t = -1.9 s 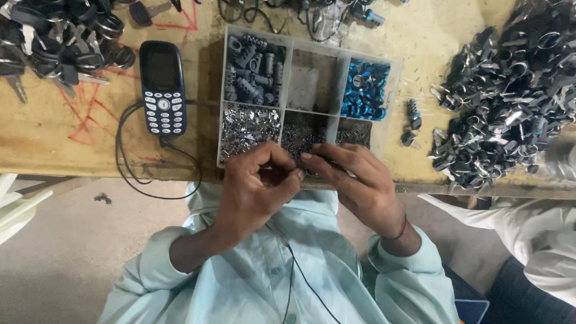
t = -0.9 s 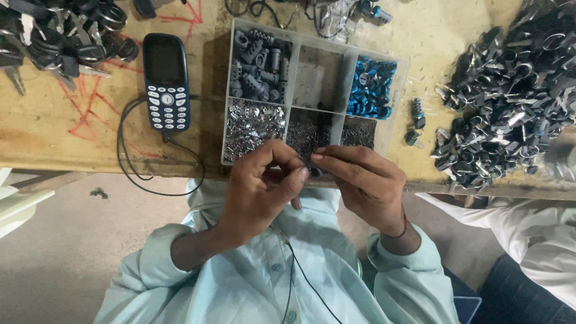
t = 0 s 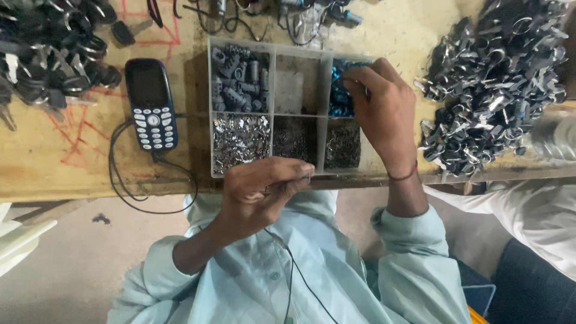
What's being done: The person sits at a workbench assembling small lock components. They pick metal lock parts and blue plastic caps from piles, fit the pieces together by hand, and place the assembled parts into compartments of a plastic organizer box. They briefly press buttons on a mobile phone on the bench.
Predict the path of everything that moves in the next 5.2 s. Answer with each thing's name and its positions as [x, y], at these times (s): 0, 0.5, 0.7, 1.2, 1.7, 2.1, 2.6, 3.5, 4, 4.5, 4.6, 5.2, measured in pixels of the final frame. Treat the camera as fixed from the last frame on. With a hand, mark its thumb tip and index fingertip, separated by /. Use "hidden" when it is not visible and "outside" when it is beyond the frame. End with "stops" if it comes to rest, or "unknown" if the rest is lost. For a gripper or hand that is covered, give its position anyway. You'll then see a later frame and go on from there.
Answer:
grey lock cylinder: [304, 177] [307, 172] [305, 178] [307, 188] [307, 191] [303, 184] [305, 190] hidden hidden hidden hidden hidden
blue lock cap: hidden [315, 171] [311, 177] [314, 190] [314, 193] [311, 183] hidden hidden hidden hidden hidden hidden
lock cylinder with black keys: [398, 115] [398, 115] [398, 115] [398, 115] [409, 135] [328, 168] [337, 199] hidden hidden hidden hidden hidden
left hand: [300, 182]/[303, 172] [301, 190]/[305, 182] [296, 202]/[298, 187] [312, 192]/[312, 179] [310, 190]/[313, 179] [297, 185]/[301, 168] [305, 199]/[305, 192] [249, 164]/[246, 149] [270, 159]/[272, 150] [239, 151]/[244, 141] [238, 152]/[244, 142] [231, 153]/[232, 150]
right hand: [351, 81]/[351, 76] [326, 173]/[322, 163] [317, 178]/[322, 165] [395, 141]/[401, 129] [413, 130]/[419, 123] [325, 181]/[357, 171] [323, 236]/[308, 177] [293, 154]/[299, 148] [298, 153]/[303, 147] [299, 146]/[297, 139] [301, 147]/[299, 138] [307, 144]/[303, 138]

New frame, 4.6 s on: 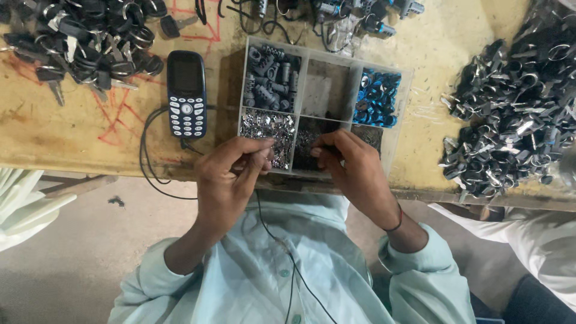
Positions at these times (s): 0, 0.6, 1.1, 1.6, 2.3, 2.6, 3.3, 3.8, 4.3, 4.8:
left hand: [263, 151]/[269, 142] [256, 151]/[257, 148] [258, 151]/[260, 147] [309, 172]/[309, 162] [317, 183]/[317, 174] [313, 178]/[313, 172] [316, 187]/[315, 181] [320, 185]/[319, 177] [323, 185]/[326, 179] [316, 194]/[317, 186]
right hand: [323, 153]/[322, 144] [330, 151]/[326, 144] [325, 153]/[325, 152] [334, 169]/[315, 166] [333, 170]/[328, 162] [352, 168]/[356, 159] [376, 156]/[378, 150] [354, 169]/[359, 170] [340, 186]/[342, 185] [324, 194]/[330, 189]

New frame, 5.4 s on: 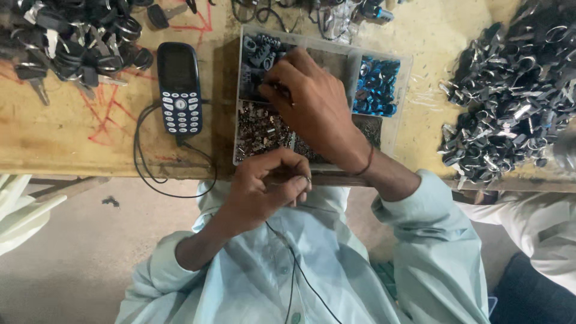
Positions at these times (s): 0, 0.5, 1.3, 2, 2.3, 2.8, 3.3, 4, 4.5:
grey lock cylinder: hidden hidden [323, 170] [318, 177] [326, 168] [317, 174] [320, 164] [328, 201] [313, 163]
blue lock cap: hidden hidden hidden hidden hidden hidden [350, 153] [332, 204] [320, 165]
left hand: [302, 183]/[304, 179] [294, 176]/[295, 170] [313, 181]/[308, 177] [308, 185]/[301, 183] [318, 191]/[311, 170] [316, 179]/[318, 169] [303, 185]/[315, 171] [325, 207]/[335, 192] [311, 173]/[315, 156]
right hand: [260, 81]/[267, 66] [260, 104]/[268, 91] [333, 170]/[318, 154] [328, 182]/[321, 171] [328, 170]/[329, 154] [364, 88]/[373, 83] [356, 156]/[353, 142] [333, 204]/[331, 177] [440, 112]/[449, 100]

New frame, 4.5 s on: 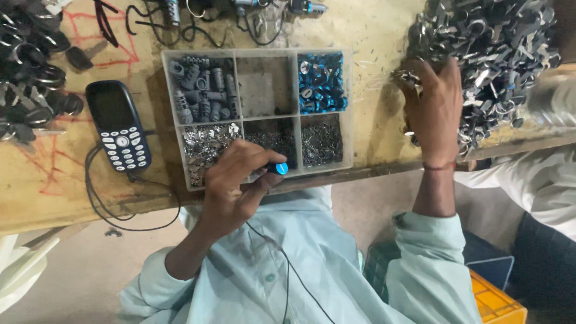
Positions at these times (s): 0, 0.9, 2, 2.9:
grey lock cylinder: [273, 168] [288, 191] [364, 110] [364, 110]
blue lock cap: [282, 168] [295, 192] [366, 119] [366, 119]
pair of black-headed keys: hidden [305, 190] [366, 137] [366, 137]
black-headed keys on a ring: [408, 77] [371, 88] stops
left hand: [279, 176]/[278, 159] [281, 199]/[288, 181] [224, 173]/[216, 167] [253, 174]/[248, 163]
right hand: [407, 88]/[413, 74] [310, 191]/[298, 172] [275, 176]/[274, 164] [278, 159]/[279, 150]

